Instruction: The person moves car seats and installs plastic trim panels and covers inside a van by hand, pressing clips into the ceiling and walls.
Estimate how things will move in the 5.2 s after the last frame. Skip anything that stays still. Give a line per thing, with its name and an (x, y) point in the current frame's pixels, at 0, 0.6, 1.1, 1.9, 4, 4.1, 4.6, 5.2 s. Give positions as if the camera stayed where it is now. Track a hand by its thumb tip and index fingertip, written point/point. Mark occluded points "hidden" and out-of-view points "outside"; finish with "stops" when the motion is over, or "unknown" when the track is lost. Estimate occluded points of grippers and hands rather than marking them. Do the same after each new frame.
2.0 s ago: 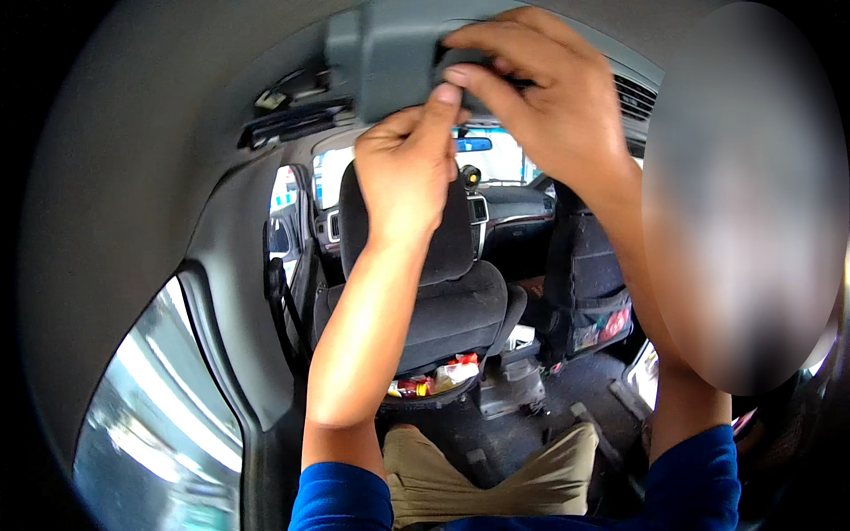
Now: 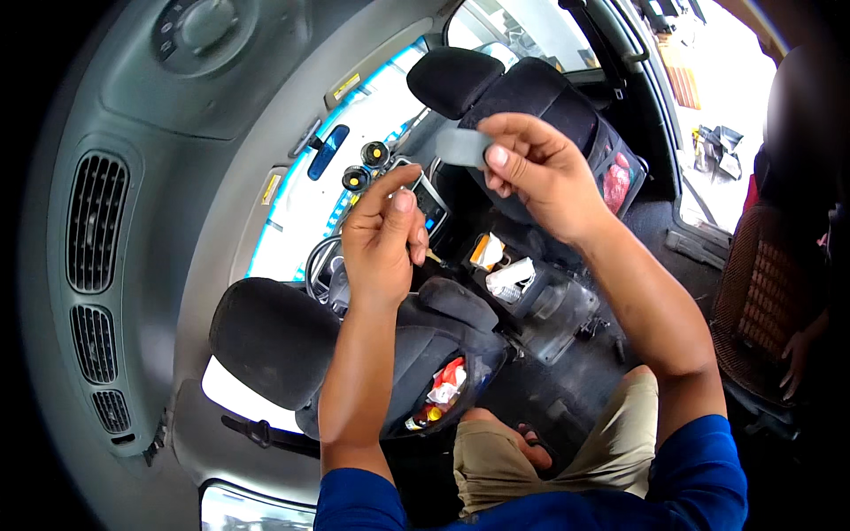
small gray plastic trim cap: (462, 147) (409, 288) (435, 347) (463, 384) (123, 400) stops
left hand: (399, 189)/(418, 173) (388, 308)/(410, 280) (426, 350)/(435, 334) (456, 385)/(461, 375) (136, 412)/(144, 401) (136, 412)/(145, 402) (134, 411)/(151, 406) (128, 409)/(145, 405)
right hand: (491, 152)/(476, 130) (429, 301)/(426, 287) (453, 362)/(444, 343) (475, 380)/(471, 370) (132, 409)/(134, 402) (132, 408)/(134, 401) (130, 412)/(134, 401) (121, 410)/(132, 393)

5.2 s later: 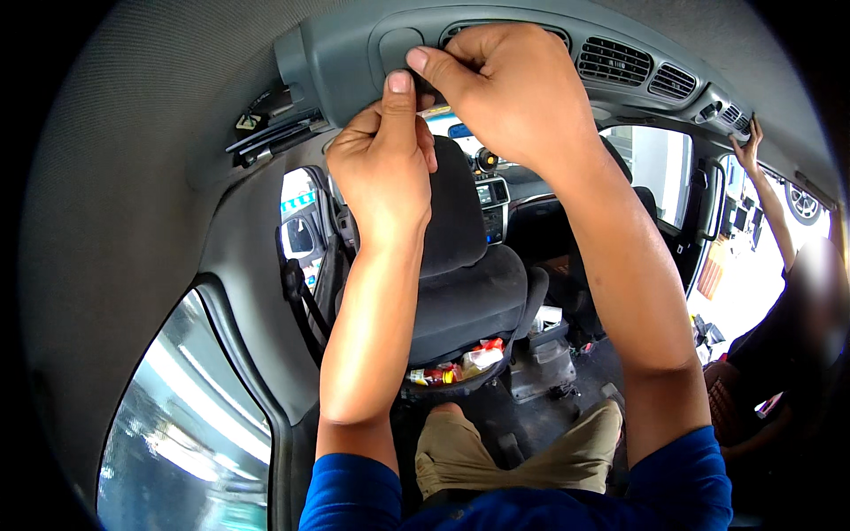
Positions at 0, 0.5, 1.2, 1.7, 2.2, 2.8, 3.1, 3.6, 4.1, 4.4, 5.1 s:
small gray plastic trim cap: (401, 54) (422, 82) (467, 234) (471, 242) hidden hidden hidden hidden hidden hidden hidden
small gray plastic trim cap: hidden hidden hidden (486, 202) (448, 115) (411, 68) (384, 49) (367, 45) (407, 55) (409, 53) (413, 77)
small gray plastic trim cap: hidden hidden hidden hidden (519, 115) (483, 51) hidden hidden hidden hidden hidden
left hand: (397, 74)/(431, 108) (410, 98)/(441, 127) (408, 183)/(476, 188) (434, 205)/(482, 199) (435, 142)/(422, 129) (408, 97)/(423, 121) (381, 85)/(405, 115) (374, 87)/(405, 109) (401, 78)/(426, 121) (399, 78)/(424, 117) (414, 92)/(428, 99)
right hand: (417, 58)/(455, 79) (424, 88)/(434, 62) (474, 262)/(464, 214) (486, 215)/(487, 230) (460, 122)/(457, 85) (414, 60)/(412, 40) (403, 62)/(406, 43) (404, 75)/(396, 48) (404, 33)/(442, 29) (407, 32)/(459, 27) (442, 72)/(435, 41)

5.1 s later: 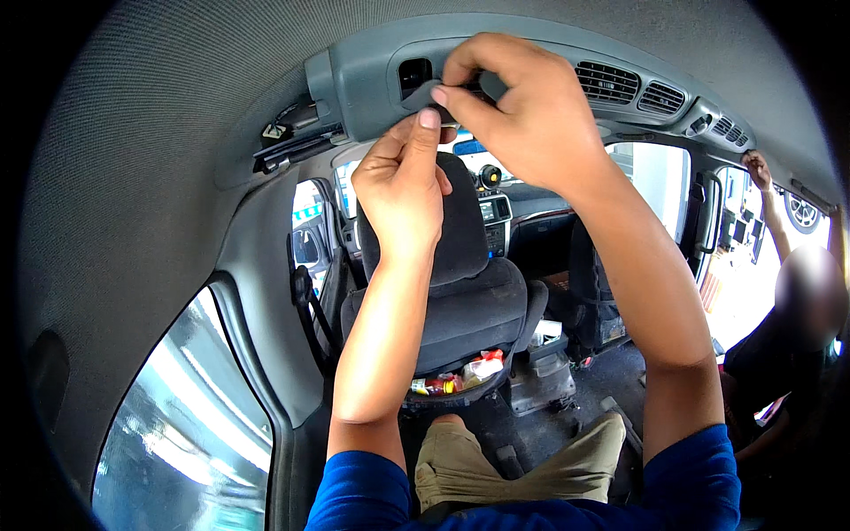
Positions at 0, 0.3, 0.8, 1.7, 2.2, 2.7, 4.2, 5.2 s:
small gray plastic trim cap: (426, 98) (449, 104) (438, 115) (432, 81) (428, 78) (427, 77) (397, 86) hidden
small gray plastic trim cap: hidden (514, 129) hidden hidden hidden hidden hidden (552, 377)
left hand: (427, 111)/(437, 118) (440, 116)/(438, 113) (439, 134)/(422, 118) (428, 111)/(439, 132) (422, 107)/(435, 135) (416, 105)/(430, 129) (454, 176)/(479, 199) (530, 350)/(534, 336)
right hand: (451, 95)/(445, 69) (474, 128)/(472, 114) (446, 101)/(446, 81) (433, 71)/(438, 56) (429, 61)/(455, 51) (420, 63)/(458, 53) (512, 255)/(516, 249) (550, 349)/(537, 364)

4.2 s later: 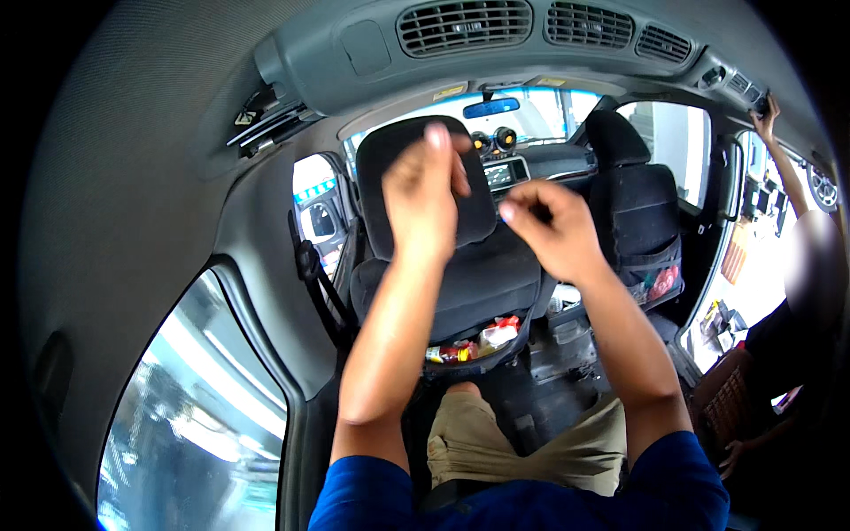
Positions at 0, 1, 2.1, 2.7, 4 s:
small gray plastic trim cap: hidden (543, 317) hidden (421, 271) hidden
left hand: (430, 130)/(466, 155) (535, 316)/(540, 301) (457, 307)/(460, 294) (418, 275)/(398, 267) (291, 231)/(273, 214)
right hand: (506, 213)/(512, 207) (558, 315)/(543, 331) (478, 316)/(469, 313) (436, 277)/(422, 276) (370, 93)/(357, 94)

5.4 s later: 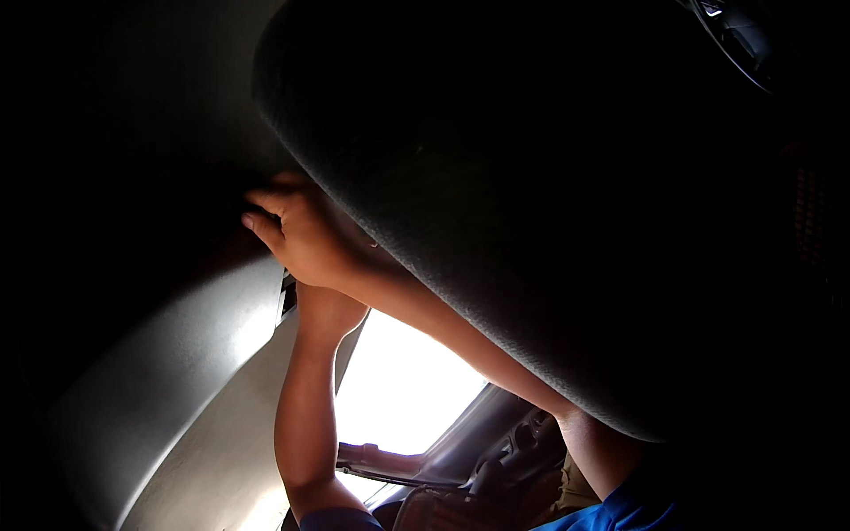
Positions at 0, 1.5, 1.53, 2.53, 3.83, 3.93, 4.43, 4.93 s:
left hand: (376, 264)/(361, 248) (381, 278)/(369, 262) (381, 278)/(370, 261) (373, 283)/(359, 270) (401, 291)/(392, 263) (406, 291)/(399, 263) (362, 284)/(348, 268) (355, 279)/(340, 263)
right hand: (249, 217)/(257, 204) (254, 221)/(238, 185) (253, 221)/(237, 185) (261, 221)/(252, 200) (264, 230)/(234, 202) (269, 228)/(232, 198) (257, 228)/(229, 180) (271, 245)/(242, 192)

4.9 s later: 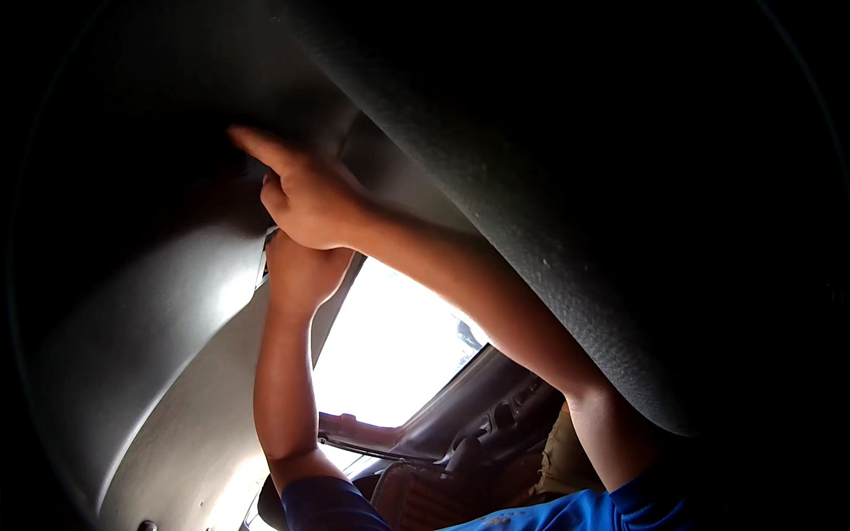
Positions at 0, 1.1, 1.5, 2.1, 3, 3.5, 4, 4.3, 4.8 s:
left hand: (348, 234)/(334, 218) (380, 261)/(367, 238) (417, 281)/(412, 249) (454, 257)/(445, 238) unknown
right hand: (266, 191)/(239, 135) (216, 159)/(194, 129) (238, 169)/(192, 116) (182, 262)/(192, 242) unknown

